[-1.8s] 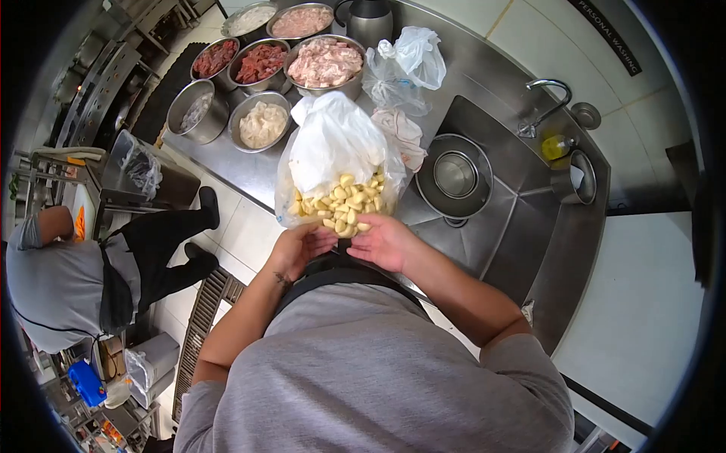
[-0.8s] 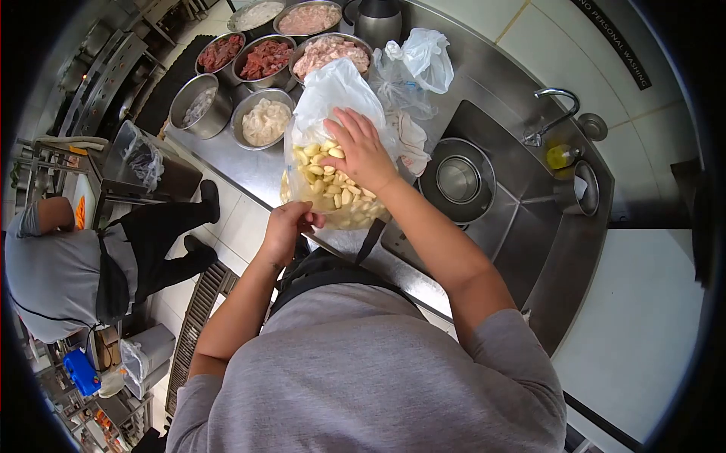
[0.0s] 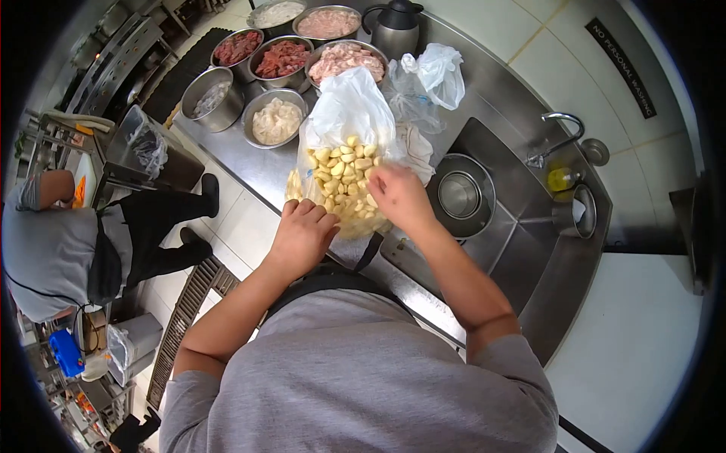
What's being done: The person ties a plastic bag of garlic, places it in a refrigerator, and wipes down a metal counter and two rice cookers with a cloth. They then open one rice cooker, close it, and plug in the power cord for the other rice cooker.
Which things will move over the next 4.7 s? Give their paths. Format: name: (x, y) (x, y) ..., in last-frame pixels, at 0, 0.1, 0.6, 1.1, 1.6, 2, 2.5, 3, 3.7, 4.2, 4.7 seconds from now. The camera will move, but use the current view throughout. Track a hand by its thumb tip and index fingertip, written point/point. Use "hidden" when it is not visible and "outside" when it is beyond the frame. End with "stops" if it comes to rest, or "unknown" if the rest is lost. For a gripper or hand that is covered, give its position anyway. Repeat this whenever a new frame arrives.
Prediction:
white plastic bag: (349, 108) (349, 108) (349, 108) (349, 108) (349, 108) (349, 108) (349, 108) (354, 107) (352, 142) (346, 104) (386, 73)
left hand: (329, 229)/(334, 221) (335, 223)/(340, 215) (357, 217)/(355, 206) (336, 207)/(341, 200) (331, 214)/(334, 203) (334, 226)/(334, 210) (327, 213)/(329, 202) (329, 128)/(321, 114) (333, 106)/(337, 101) (331, 47)/(348, 40) (334, 144)/(329, 138)
right hand: (367, 182)/(372, 176) (373, 205)/(380, 199) (364, 206)/(364, 199) (359, 215)/(358, 207) (349, 220)/(349, 212) (348, 172)/(350, 163) (361, 205)/(358, 195) (388, 89)/(400, 84) (384, 113)/(382, 103) (368, 100)/(369, 92) (428, 33)/(424, 31)

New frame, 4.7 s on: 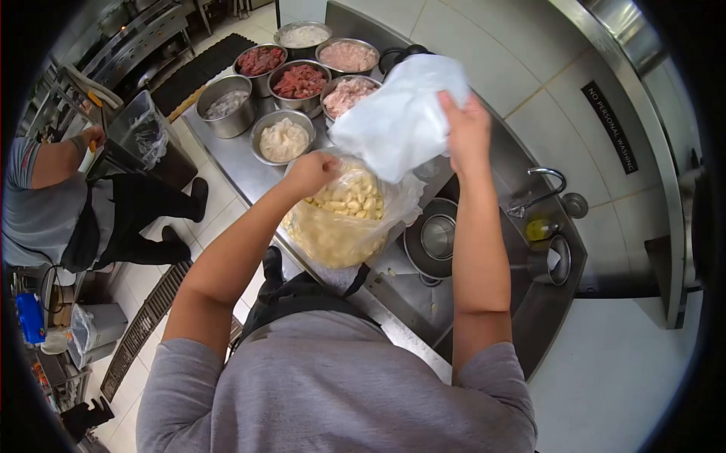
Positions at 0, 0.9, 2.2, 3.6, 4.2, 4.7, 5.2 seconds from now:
white plastic bag: (399, 117) (446, 112) stops
peeled garlic clove: hidden hidden hidden hidden hidden (409, 303) (443, 182)
left hand: (338, 172)/(334, 166) (330, 146)/(332, 148) (336, 130)/(341, 121) (236, 194)/(235, 175) (229, 205)/(226, 194) (271, 176)/(268, 168) (292, 199)/(300, 178)
right hand: (443, 89)/(439, 86) (353, 176)/(352, 165) (399, 165)/(399, 164) (426, 256)/(423, 252) (400, 290)/(398, 290) (406, 300)/(408, 298) (437, 188)/(441, 179)

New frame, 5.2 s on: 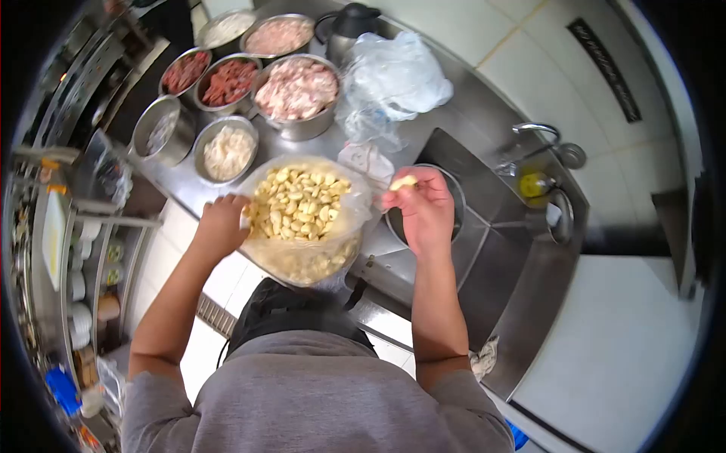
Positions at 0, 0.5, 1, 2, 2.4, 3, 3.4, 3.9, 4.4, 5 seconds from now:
clear plastic bag of peeled garlic: (304, 219) (303, 222) (300, 220) (267, 224) (281, 246) (270, 220) (270, 230) (282, 234) (284, 229) (288, 233)
left hand: (243, 227)/(245, 202) (236, 225)/(245, 202) (223, 222)/(229, 202) (178, 168)/(185, 176) (218, 217)/(217, 211) (281, 279)/(278, 271) (295, 249)/(296, 232) (277, 239)/(270, 238) (271, 182)/(269, 179) (264, 191)/(269, 199)
right hand: (397, 191)/(401, 178) (415, 236)/(417, 236) (446, 237)/(449, 235) (380, 245)/(383, 229) (320, 275)/(325, 273) (310, 241)/(323, 224) (305, 233)/(308, 219) (264, 262)/(282, 249) (321, 248)/(331, 252) (335, 243)/(325, 241)

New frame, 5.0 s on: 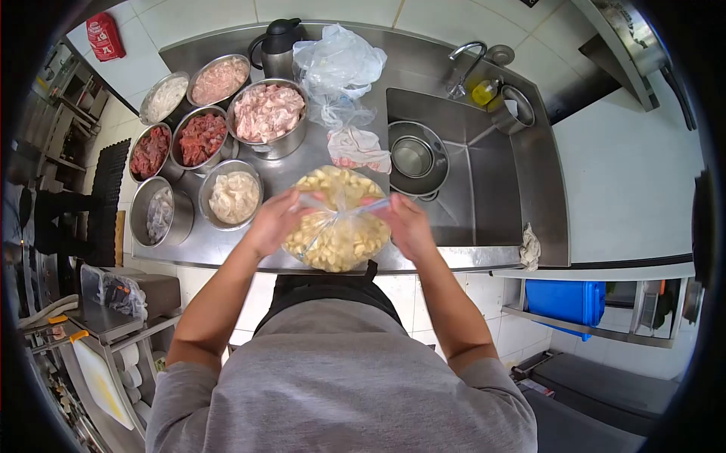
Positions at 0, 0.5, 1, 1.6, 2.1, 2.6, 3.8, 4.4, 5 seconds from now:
white plastic bag: (346, 59) (346, 59) (346, 59) (346, 59) (346, 59) (346, 59) (322, 4) (54, 255) (45, 279)
bunch of crumpled clear and white plastic bags: (334, 85) (334, 85) (334, 85) (334, 85) (334, 85) (334, 85) (303, 44) (65, 275) (46, 273)
left hand: (304, 192)/(310, 197) (330, 216)/(327, 229) (341, 222)/(336, 216) (336, 213)/(330, 212) (338, 208)/(332, 211) (301, 219)/(294, 216) (283, 238)/(273, 226) (152, 373)/(149, 368) (164, 394)/(167, 396)
right hand: (384, 198)/(374, 203) (359, 214)/(359, 212) (345, 207)/(348, 192) (342, 220)/(343, 200) (341, 215)/(335, 191) (370, 164)/(360, 143) (332, 52)/(331, 33) (71, 265)/(64, 250) (48, 267)/(49, 268)

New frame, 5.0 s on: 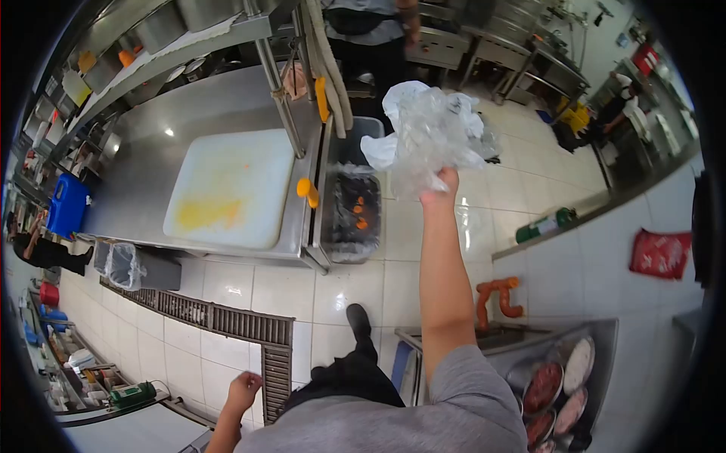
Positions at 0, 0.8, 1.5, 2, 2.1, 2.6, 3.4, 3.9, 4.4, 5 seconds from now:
left hand: (260, 378)/(257, 378) (273, 348)/(272, 351) (284, 319)/(286, 314) outside outside outside unknown
right hand: (441, 151)/(433, 140) (394, 298)/(399, 299) (405, 425)/(408, 420) outside outside outside outside unknown

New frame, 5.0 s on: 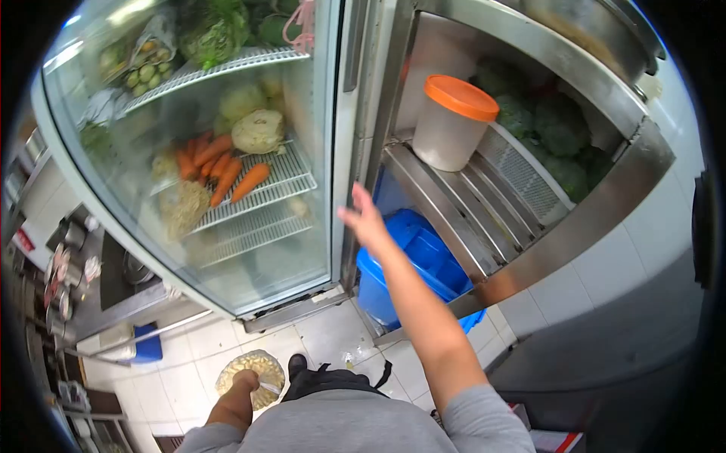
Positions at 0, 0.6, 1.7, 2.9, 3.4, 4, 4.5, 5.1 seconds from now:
clear plastic bag of peeled garlic: (251, 379) (298, 448) (308, 446) (243, 396) (244, 336) (272, 236) (235, 307) (237, 161)
glass refrigerator door: (216, 153) (212, 155) (99, 288) stops
orange carrot: (226, 181) (226, 181) (226, 181) (215, 139) (214, 150) (214, 150) (214, 150) hidden
left hand: (255, 385)/(256, 381) outside/(295, 450) (318, 446)/(316, 444) (234, 401)/(234, 400) (239, 335)/(239, 334) (226, 234)/(215, 228) (224, 297)/(222, 295) (189, 133)/(187, 129)
right hand: (337, 209)/(356, 183) (360, 193)/(353, 187) (351, 288)/(354, 215) (199, 146)/(188, 132) (263, 285)/(263, 280) (338, 234)/(319, 231) (276, 148)/(282, 148) (309, 166)/(307, 167)

